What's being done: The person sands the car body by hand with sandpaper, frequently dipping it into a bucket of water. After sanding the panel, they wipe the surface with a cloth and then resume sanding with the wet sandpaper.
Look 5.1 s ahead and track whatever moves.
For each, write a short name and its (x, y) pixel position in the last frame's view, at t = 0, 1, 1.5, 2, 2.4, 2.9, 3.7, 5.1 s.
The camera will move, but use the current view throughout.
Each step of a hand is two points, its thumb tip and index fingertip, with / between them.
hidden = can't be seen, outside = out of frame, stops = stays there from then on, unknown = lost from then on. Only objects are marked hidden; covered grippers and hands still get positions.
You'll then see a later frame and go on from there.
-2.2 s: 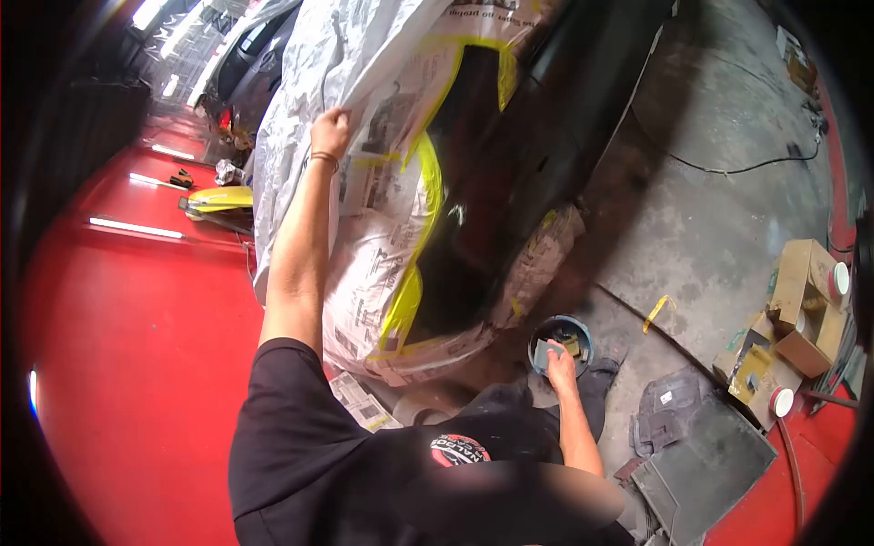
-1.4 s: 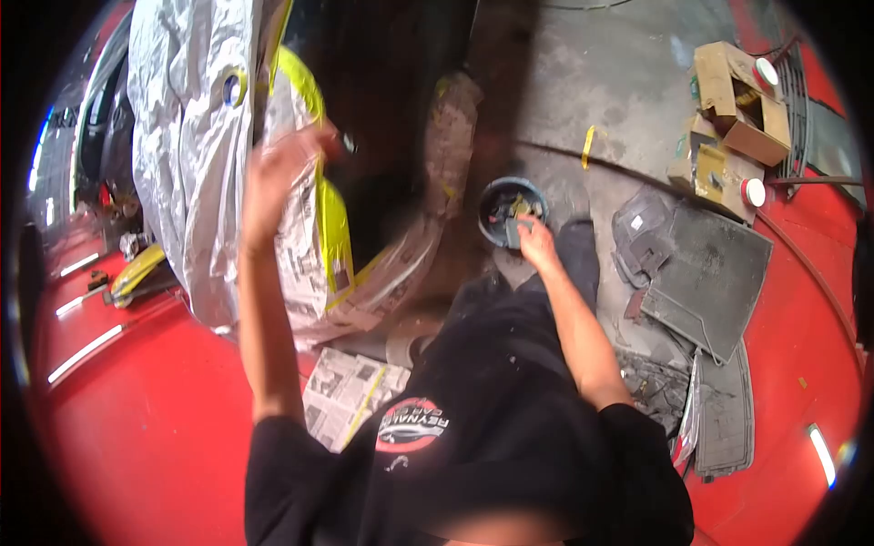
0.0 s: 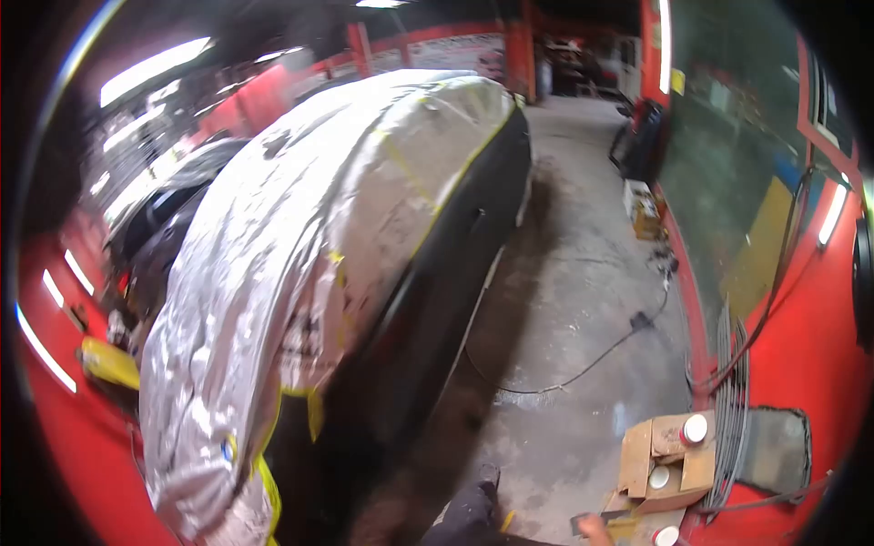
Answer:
gray sandpaper piece: (578, 526) (622, 261) (620, 238) (604, 159) (593, 123) hidden hidden (545, 118)
pink cloth: hidden hidden hidden (482, 87) (482, 87) (482, 87) (482, 87) (541, 91)
left hand: (388, 527)/(393, 524) (520, 174)/(514, 187) (515, 124)/(517, 132) (547, 96)/(548, 102) (531, 74)/(526, 77) (550, 67)/(550, 69) (556, 63)/(556, 64) (543, 87)/(541, 86)
right hand: (575, 521)/(578, 520) (621, 255)/(623, 261) (618, 234)/(623, 240) (619, 192)/(621, 194) (595, 122)/(594, 122) (593, 135)/(594, 138) (570, 123)/(569, 126) (545, 116)/(542, 119)

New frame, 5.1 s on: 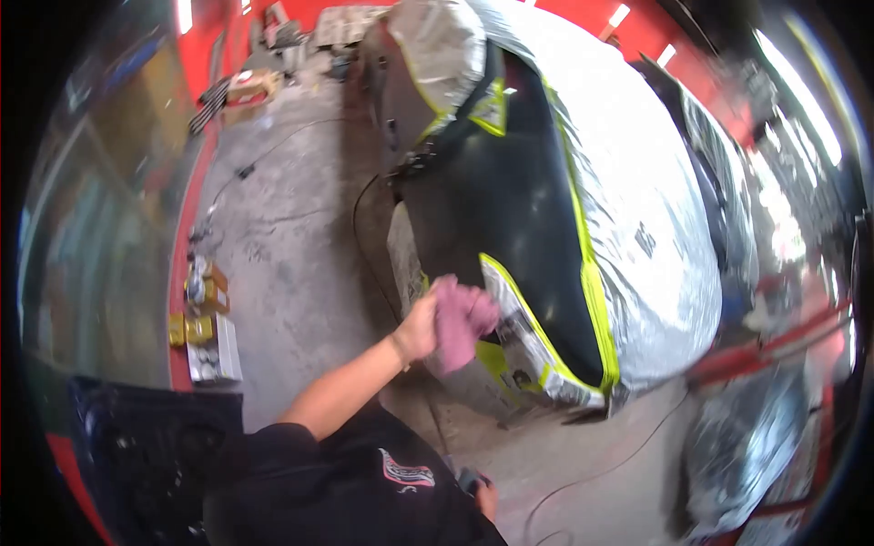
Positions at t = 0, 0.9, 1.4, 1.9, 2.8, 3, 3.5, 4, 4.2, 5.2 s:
gray sandpaper piece: (470, 482) (313, 182) (295, 87) (321, 59) (335, 20) (336, 20) (339, 31) hidden hidden hidden
pink cloth: (462, 322) (270, 166) (214, 238) (246, 121) (271, 62) (276, 54) (306, 15) (325, 8) (330, 5) (361, 3)
left hand: (446, 287)/(457, 284) (250, 152)/(260, 148) (223, 215)/(223, 224) (249, 110)/(249, 113) (280, 66)/(278, 69) (279, 47)/(278, 50) (306, 10)/(306, 11) outside/(326, 0) outside outside/(365, 0)
right hand: (473, 484)/(477, 475) (323, 170)/(317, 172) (302, 79)/(300, 84) (326, 55)/(324, 59) (337, 19)/(337, 19) (338, 19)/(338, 19) (340, 30)/(341, 31) (333, 6)/(329, 8) (339, 2)/(336, 4) (355, 0)/(356, 2)

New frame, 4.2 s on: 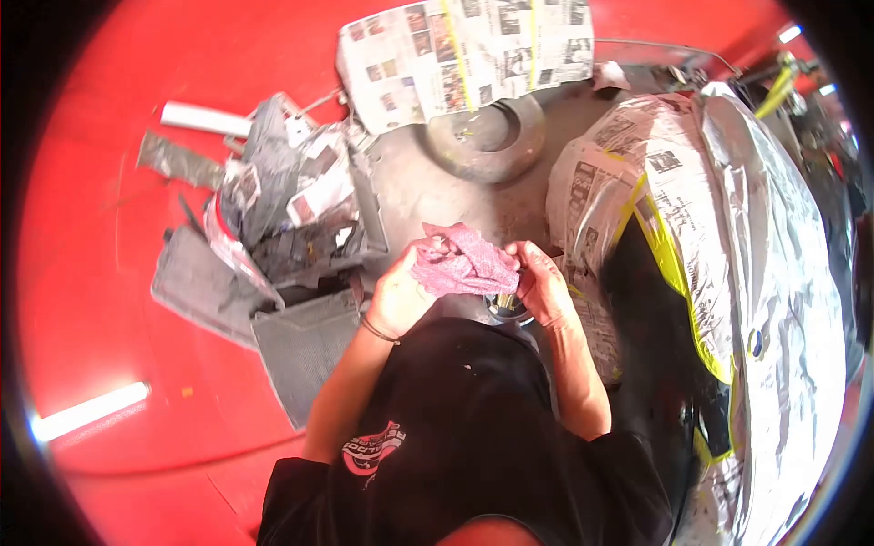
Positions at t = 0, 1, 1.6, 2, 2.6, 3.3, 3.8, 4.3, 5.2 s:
pink cloth: (464, 262) (653, 220) (690, 358) (710, 372) (723, 409) (723, 443) (706, 390) (689, 424) (667, 430)
left hand: (410, 248)/(442, 241) (674, 209)/(675, 236) (720, 313)/(731, 323) (716, 324)/(731, 335) unknown
right hand: (526, 249)/(504, 253) (631, 237)/(626, 231) (686, 351)/(687, 373) (713, 348)/(717, 378) (735, 394)/(735, 417) (737, 436)/(730, 453) (713, 389)/(705, 410) (697, 424)/(693, 439) (670, 443)/(657, 448)

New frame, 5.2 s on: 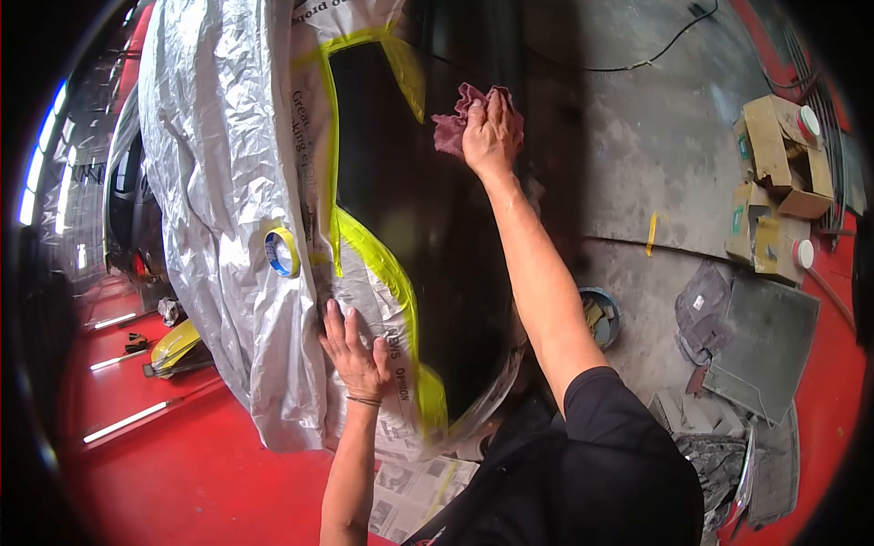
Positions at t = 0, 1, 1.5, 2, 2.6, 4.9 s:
pink cloth: (475, 123) (518, 181) (525, 145) (527, 142) (479, 121) hidden
left hand: (379, 338)/(349, 309) (385, 336)/(353, 304) (367, 356)/(328, 331) (363, 357)/(322, 335) (379, 339)/(350, 307) unknown
right hand: (476, 101)/(496, 89) (516, 168)/(520, 145) (526, 134)/(521, 127) (518, 131)/(516, 128) (458, 107)/(478, 80) unknown

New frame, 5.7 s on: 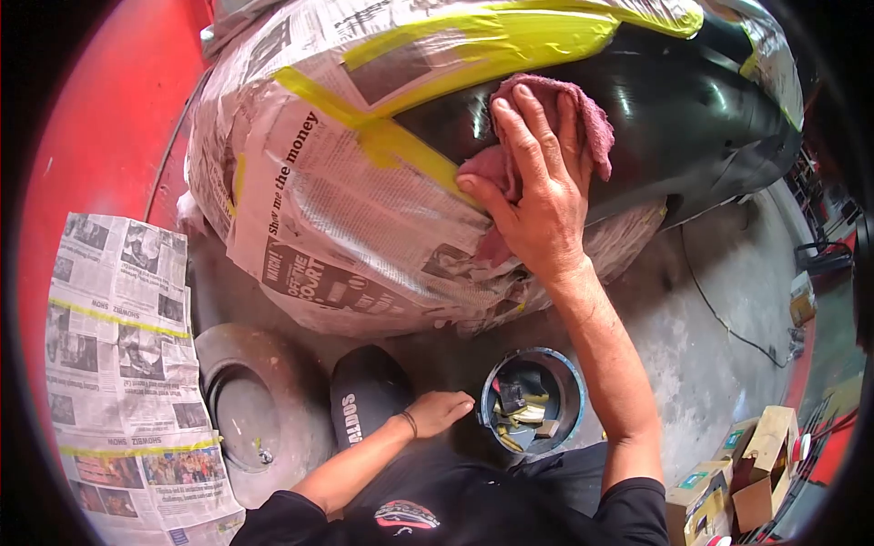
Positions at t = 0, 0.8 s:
pink cloth: (537, 143) (600, 125)
right hand: (475, 185)/(500, 114) (570, 103)/(567, 79)

